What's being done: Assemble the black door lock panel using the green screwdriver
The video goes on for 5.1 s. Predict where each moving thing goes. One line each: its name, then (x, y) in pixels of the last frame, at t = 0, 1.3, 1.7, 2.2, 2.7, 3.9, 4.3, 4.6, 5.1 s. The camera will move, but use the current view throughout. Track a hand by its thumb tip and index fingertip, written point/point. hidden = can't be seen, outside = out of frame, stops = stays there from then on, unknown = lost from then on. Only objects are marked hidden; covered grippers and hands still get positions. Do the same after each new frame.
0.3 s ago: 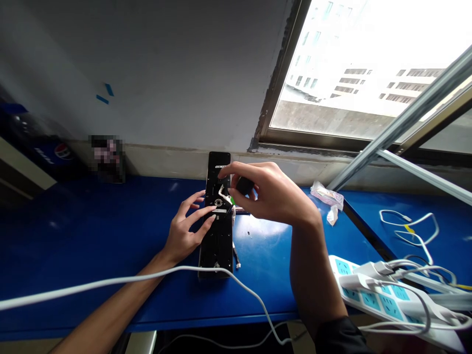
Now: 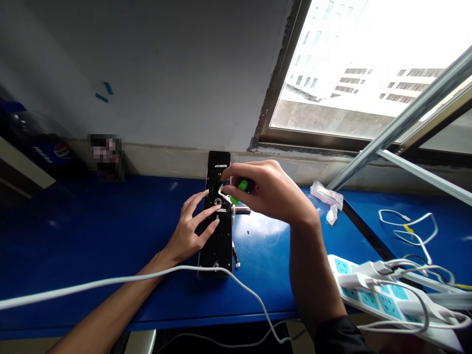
green and black screwdriver: (240, 190) (240, 189) (241, 187) (239, 190) (277, 193) (282, 198) (237, 170) (221, 167) (217, 165)
left hand: (215, 221)/(220, 208) (213, 221)/(220, 210) (213, 221)/(220, 210) (214, 220)/(217, 219) (246, 225)/(249, 226) (249, 220)/(257, 226) (208, 200)/(213, 189) (204, 200)/(210, 193) (205, 203)/(211, 197)
right hand: (232, 189)/(220, 184) (234, 191)/(220, 179) (245, 189)/(225, 176) (244, 191)/(225, 178) (276, 194)/(261, 182) (279, 198)/(265, 186) (237, 169)/(233, 141) (218, 165)/(213, 144) (214, 164)/(208, 144)

